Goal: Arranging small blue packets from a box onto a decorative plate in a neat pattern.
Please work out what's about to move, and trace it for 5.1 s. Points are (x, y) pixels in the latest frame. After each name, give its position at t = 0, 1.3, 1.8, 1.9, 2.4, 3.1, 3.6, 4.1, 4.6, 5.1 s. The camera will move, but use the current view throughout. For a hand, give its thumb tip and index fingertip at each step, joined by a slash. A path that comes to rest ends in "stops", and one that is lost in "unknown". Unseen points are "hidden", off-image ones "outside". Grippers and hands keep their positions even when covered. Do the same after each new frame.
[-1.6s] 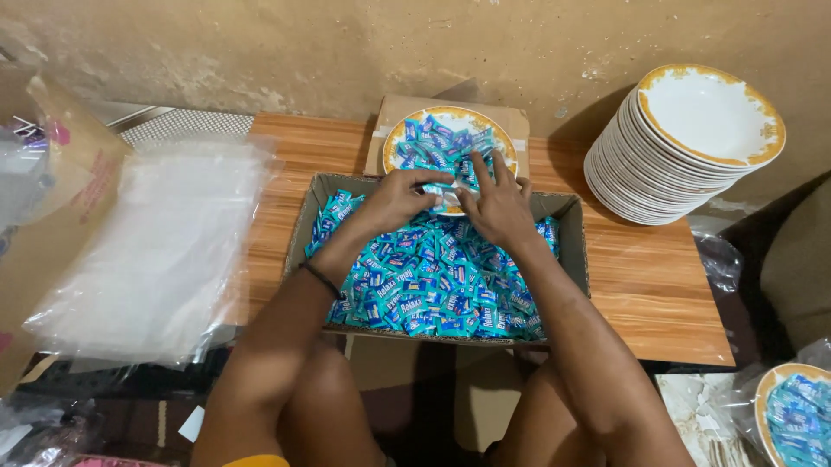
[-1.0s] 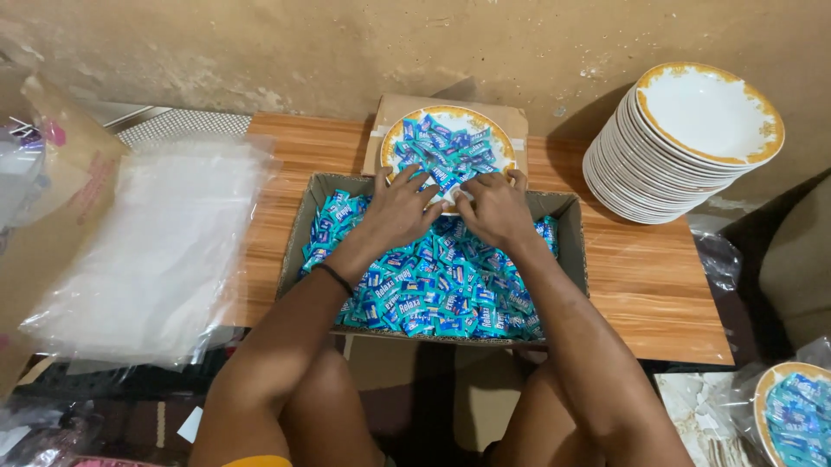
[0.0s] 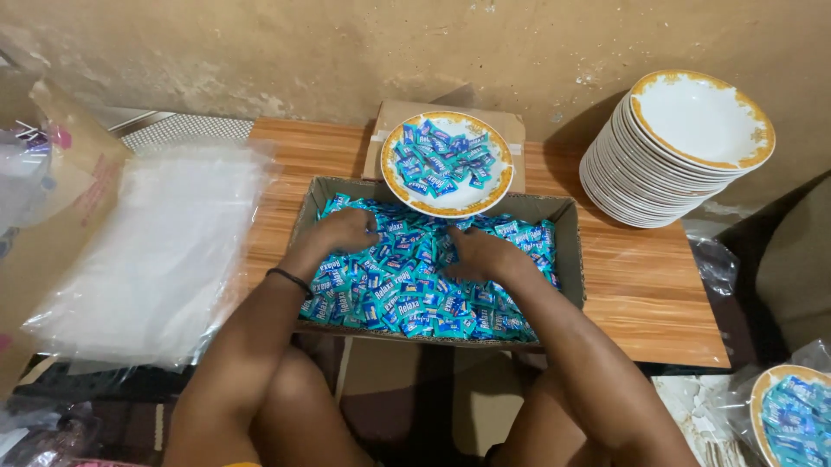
small bunch of blue candy packets: hidden (427, 224) (427, 225) (439, 213) (454, 196) (457, 190) (452, 195) (442, 190) stops
left hand: (381, 239)/(372, 231) (420, 229)/(424, 222) (414, 235)/(417, 223) (412, 240)/(411, 237) (408, 241)/(409, 236) (448, 199)/(445, 204) (446, 209)/(443, 192) (442, 204)/(431, 186) (438, 205)/(420, 174) (442, 212)/(433, 192)
right hand: (447, 272)/(448, 232) (444, 238)/(431, 222) (441, 229)/(428, 219) (443, 214)/(432, 203) (451, 196)/(457, 208) (464, 196)/(468, 172) (457, 196)/(455, 189) (445, 197)/(452, 188) (450, 193)/(460, 180) (445, 198)/(451, 193)

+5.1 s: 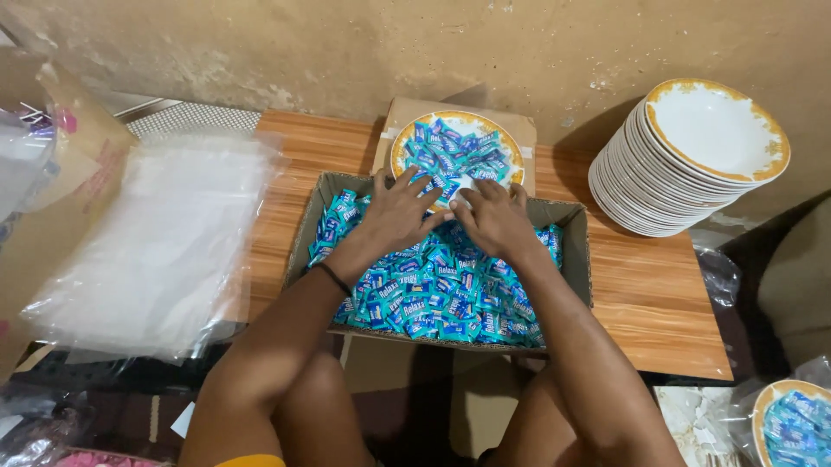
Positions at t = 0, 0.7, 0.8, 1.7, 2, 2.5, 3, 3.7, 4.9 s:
small bunch of blue candy packets: hidden hidden hidden (427, 236) (440, 233) (449, 239) (467, 189) (467, 185) (458, 189)
left hand: (449, 214)/(440, 193) (395, 221)/(389, 224) (397, 244)/(386, 230) (423, 253)/(423, 234) (409, 240)/(413, 228) (387, 229)/(397, 226) (377, 223)/(390, 221) (376, 218)/(389, 220) (449, 202)/(446, 194)
right hand: (453, 199)/(458, 194) (446, 272)/(453, 267) (443, 280)/(449, 239) (443, 250)/(435, 240) (455, 245)/(444, 241) (453, 243)/(441, 240) (480, 193)/(467, 182) (450, 202)/(454, 192) (459, 204)/(459, 199)

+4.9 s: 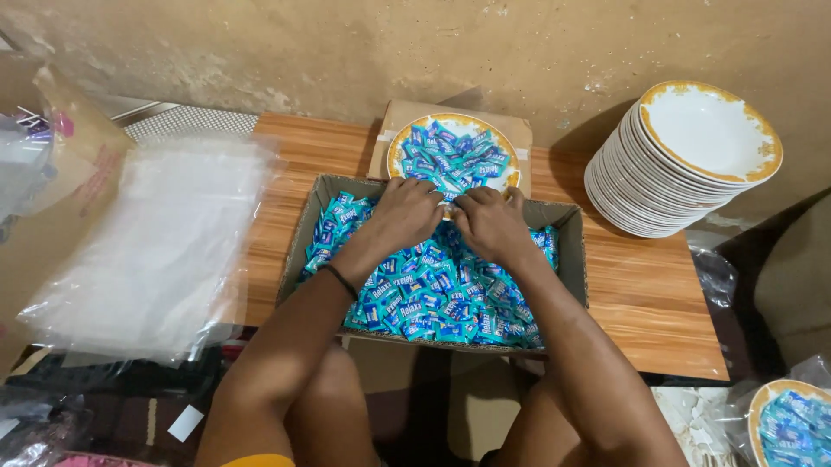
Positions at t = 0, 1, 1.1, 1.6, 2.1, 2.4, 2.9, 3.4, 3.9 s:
left hand: (445, 207)/(442, 198) (451, 209)/(441, 195) (445, 205)/(436, 186) (441, 205)/(444, 185) (448, 220)/(442, 189) (431, 263)/(432, 236) (429, 327)/(442, 261) (426, 279)/(443, 258) (417, 261)/(427, 252)
right hand: (455, 209)/(455, 204) (465, 201)/(463, 198) (467, 203)/(462, 190) (468, 206)/(463, 191) (464, 206)/(463, 190) (454, 259)/(451, 247) (463, 305)/(454, 278) (467, 288)/(452, 284) (458, 257)/(440, 250)

